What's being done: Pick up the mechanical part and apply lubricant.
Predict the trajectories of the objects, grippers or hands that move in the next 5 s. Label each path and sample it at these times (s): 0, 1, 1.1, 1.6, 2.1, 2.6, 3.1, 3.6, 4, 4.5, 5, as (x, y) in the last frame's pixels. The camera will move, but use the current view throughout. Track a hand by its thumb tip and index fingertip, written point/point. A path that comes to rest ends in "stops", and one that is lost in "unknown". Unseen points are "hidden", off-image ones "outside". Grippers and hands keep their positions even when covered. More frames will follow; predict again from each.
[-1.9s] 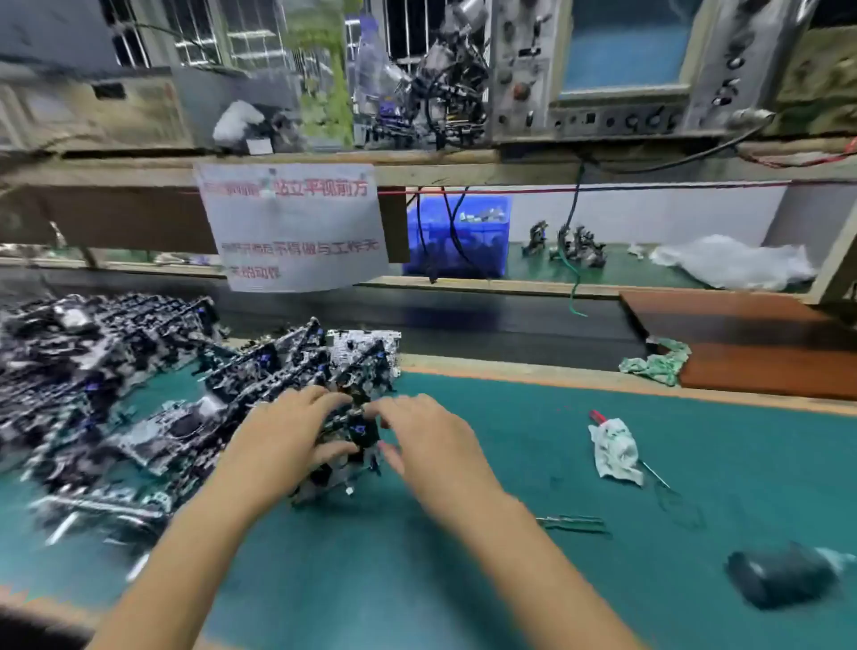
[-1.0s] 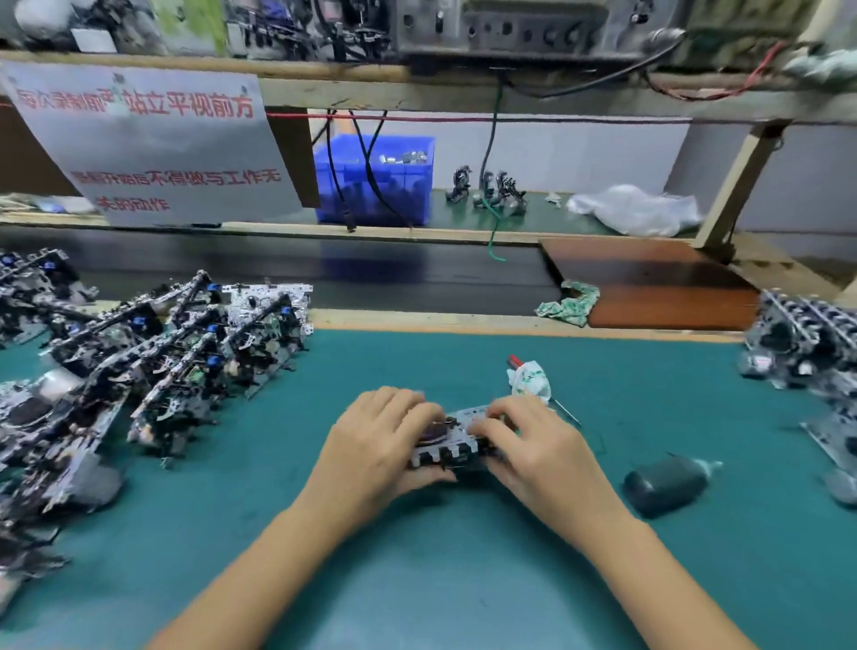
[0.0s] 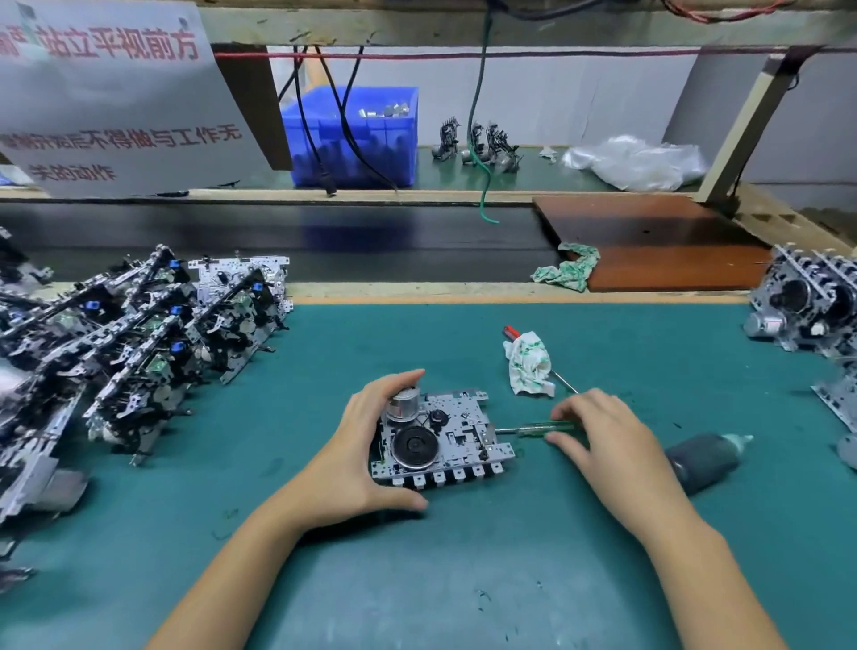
metal cassette mechanism with motor: (437, 436) (445, 444) (447, 446) (455, 450) (504, 452) (447, 404) (444, 413) (440, 416) (441, 414) (462, 405) (481, 455)
green-handled screwdriver: (533, 429) (544, 404) (547, 404) (498, 375) stops
dark lubricant bottle with green nozzle: (704, 460) (704, 460) (704, 460) (684, 468) (636, 340) (597, 375) (553, 389) (549, 392) (550, 393) (612, 360) (642, 380)
left hand: (436, 503)/(426, 375) (440, 531)/(421, 373) (443, 534)/(425, 378) (448, 531)/(433, 383) (507, 419)/(480, 396) (466, 391)/(483, 381) (475, 424)/(472, 440) (464, 416)/(470, 414) (464, 416)/(494, 410) (429, 356)/(445, 360) (480, 419)/(460, 380)
right hand: (541, 429)/(551, 418) (556, 416)/(565, 399) (553, 414)/(557, 392) (718, 485)/(646, 442) (656, 316)/(612, 319) (626, 347)/(565, 348) (551, 363)/(529, 380) (547, 369)/(527, 383) (537, 356)/(530, 383) (590, 353)/(624, 351) (613, 376)/(643, 357)

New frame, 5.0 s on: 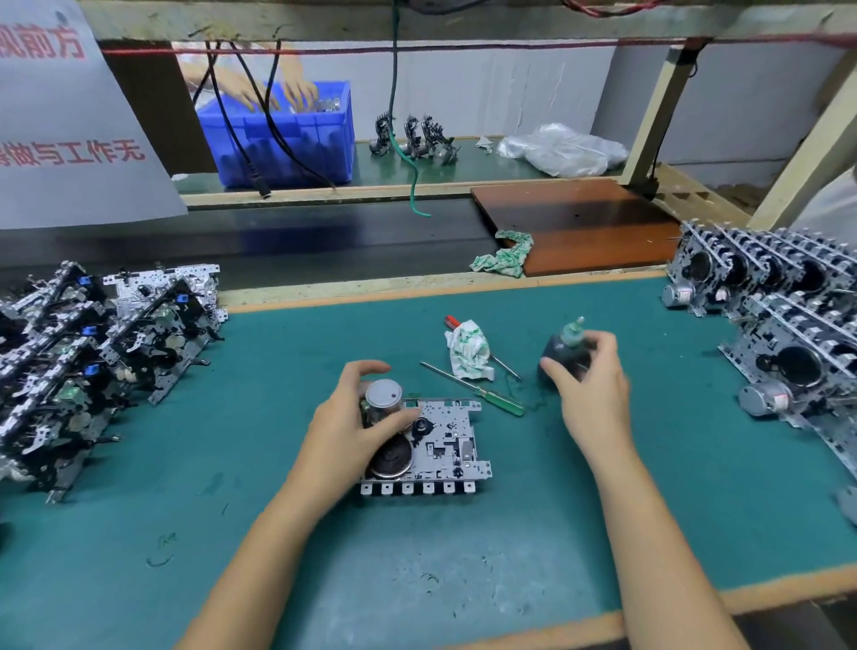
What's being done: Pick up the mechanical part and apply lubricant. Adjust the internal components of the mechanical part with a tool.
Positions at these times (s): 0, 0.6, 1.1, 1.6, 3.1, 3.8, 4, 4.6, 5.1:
metal cassette mechanism with motor: (422, 444) (401, 450) (398, 434) (365, 417) (377, 428) (381, 431) (382, 431) (382, 426) (392, 475)
green-handled screwdriver: (479, 390) (479, 390) (479, 390) (438, 373) (495, 483) (512, 481) (514, 485) (500, 449) (490, 424)
left hand: (418, 409)/(396, 373) (398, 426)/(402, 399) (328, 370)/(415, 404) (308, 357)/(401, 368) (342, 369)/(420, 397) (346, 371)/(416, 400) (341, 371)/(414, 399) (306, 367)/(420, 401) (335, 362)/(438, 436)
right hand: (542, 355)/(568, 334) (415, 513)/(417, 377) (411, 502)/(381, 454) (450, 353)/(448, 376) (408, 424)/(421, 483) (406, 426)/(465, 464) (407, 425)/(465, 471) (475, 380)/(461, 403) (456, 501)/(471, 451)

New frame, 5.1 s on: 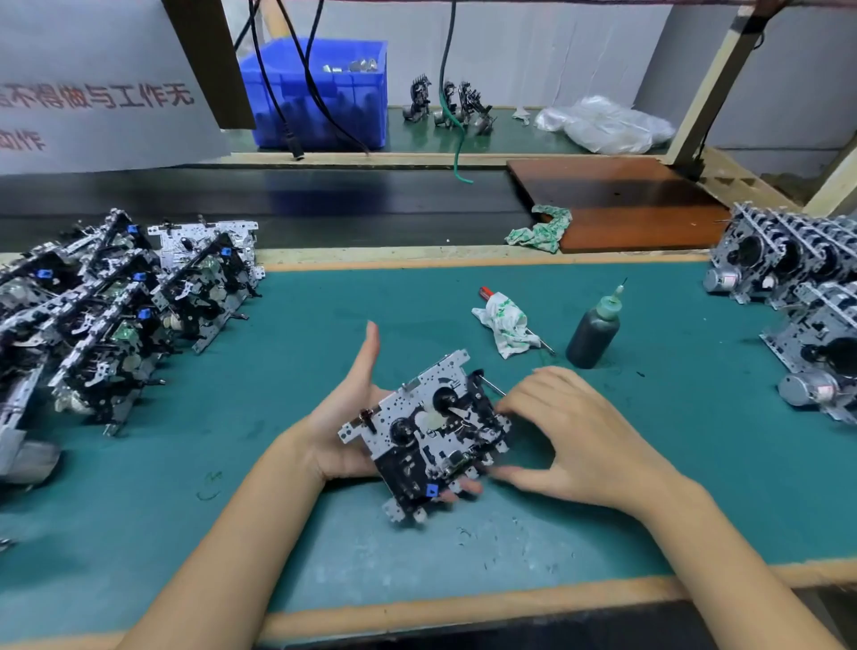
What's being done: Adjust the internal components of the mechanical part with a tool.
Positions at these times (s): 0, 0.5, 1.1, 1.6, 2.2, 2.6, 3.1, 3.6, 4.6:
metal cassette mechanism with motor: (428, 434) (450, 410) (450, 409) (457, 409) (460, 418) stops
left hand: (380, 320)/(474, 401) (450, 458)/(380, 440) (449, 448)/(373, 469) (444, 443)/(372, 462) (462, 495)/(382, 472) (464, 487)/(383, 482) (462, 485)/(388, 474) (453, 464)/(380, 472) (462, 490)/(383, 460)
right hand: (490, 463)/(505, 418) (484, 453)/(525, 436) (475, 453)/(524, 436) (484, 460)/(529, 439) (488, 451)/(533, 441) (481, 459)/(532, 439) (485, 455)/(536, 442) (482, 466)/(530, 446) (486, 455)/(535, 452)

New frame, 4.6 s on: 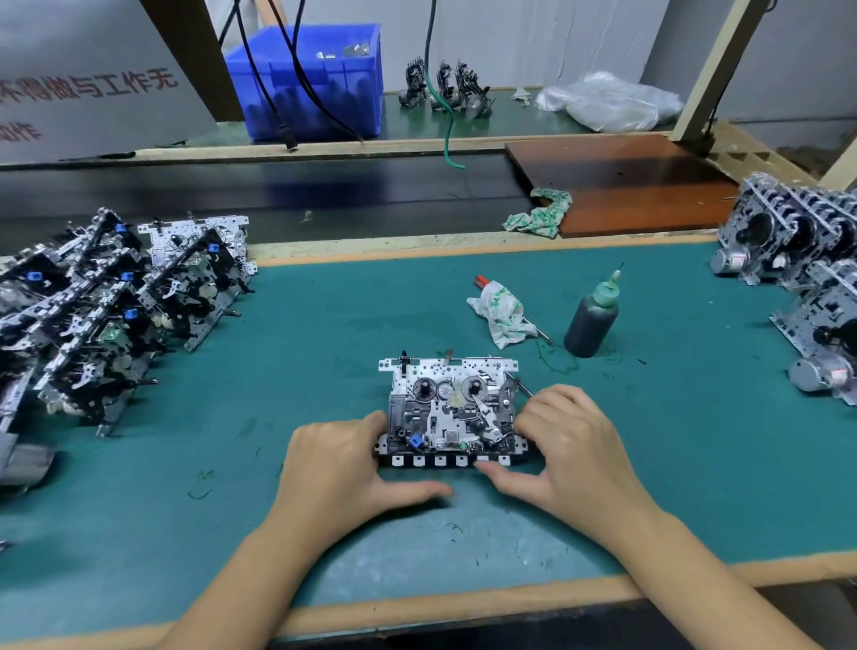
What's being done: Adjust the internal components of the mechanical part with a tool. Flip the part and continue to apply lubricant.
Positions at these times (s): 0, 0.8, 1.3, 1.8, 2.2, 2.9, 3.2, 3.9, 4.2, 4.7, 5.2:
metal cassette mechanism with motor: (450, 411) (432, 405) (423, 403) (442, 410) (446, 410) (448, 408) (446, 407) (445, 409) (446, 409) (447, 407) (437, 402)
left hand: (452, 487)/(372, 458) (363, 371)/(368, 451) (357, 339)/(337, 393) (454, 362)/(459, 360) (458, 368)/(462, 361) (454, 365)/(462, 360) (456, 365)/(463, 360) (457, 364)/(461, 359) (457, 365)/(461, 360) (457, 364)/(463, 360) (417, 364)/(417, 357)
right hand: (479, 450)/(530, 445) (477, 365)/(510, 433) (467, 365)/(517, 419) (446, 406)/(447, 367) (444, 405)/(449, 375) (474, 427)/(498, 411) (485, 430)/(496, 410) (444, 405)/(452, 373) (441, 409)/(446, 369) (467, 426)/(486, 415) (423, 366)/(472, 366)

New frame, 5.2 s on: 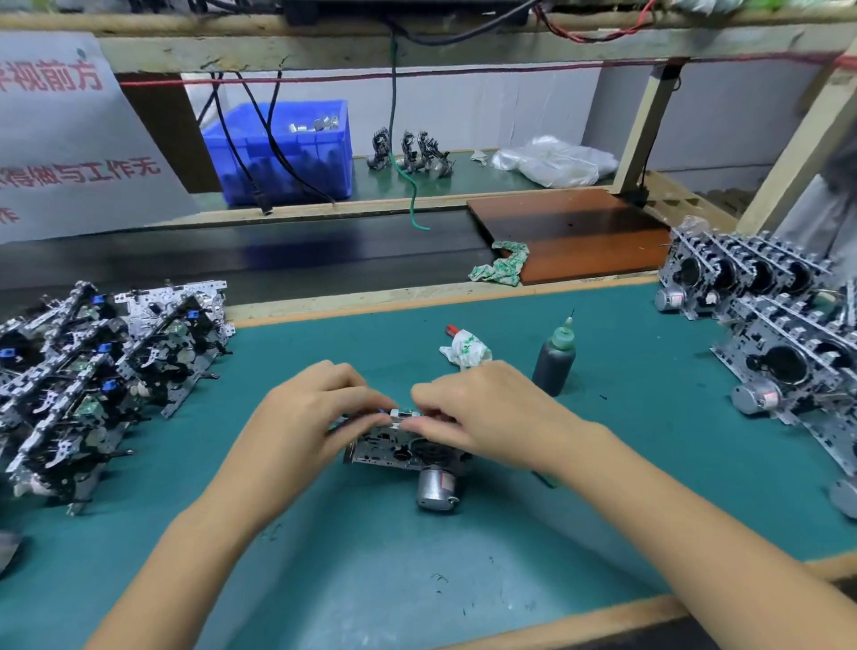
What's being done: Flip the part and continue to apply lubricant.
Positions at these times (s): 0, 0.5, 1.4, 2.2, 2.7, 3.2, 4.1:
metal cassette mechanism with motor: (412, 453) (790, 456) (835, 450) hidden hidden hidden hidden
metal cassette mechanism with motor: (67, 440) (67, 440) (67, 440) (32, 452) (215, 448) (416, 462) (429, 467)
left hand: (392, 417)/(392, 411) (783, 389)/(784, 381) (498, 442)/(502, 432) (66, 435)/(14, 482) (193, 429)/(205, 440) (380, 528)/(390, 444) (426, 541)/(398, 423)
right hand: (398, 419)/(444, 415) (787, 407)/outside (488, 428)/(513, 433) (42, 409)/(14, 413) (222, 437)/(192, 415) (435, 511)/(427, 465) (480, 442)/(470, 416)

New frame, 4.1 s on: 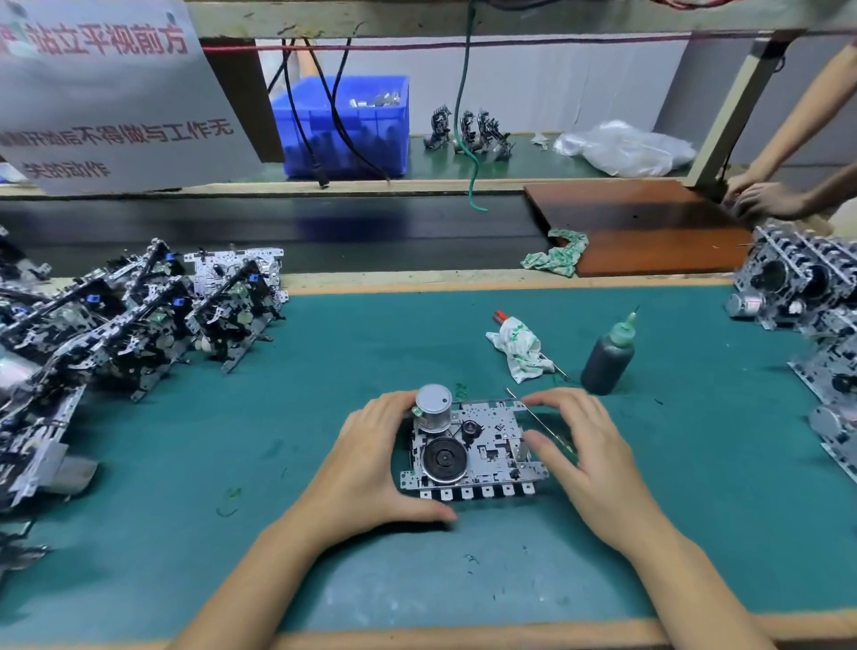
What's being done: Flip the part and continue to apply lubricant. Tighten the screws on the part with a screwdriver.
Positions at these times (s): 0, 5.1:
metal cassette mechanism with motor: (471, 449) (462, 391)
left hand: (463, 521)/(445, 402) (438, 413)/(434, 394)
right hand: (528, 431)/(518, 404) (519, 403)/(532, 431)

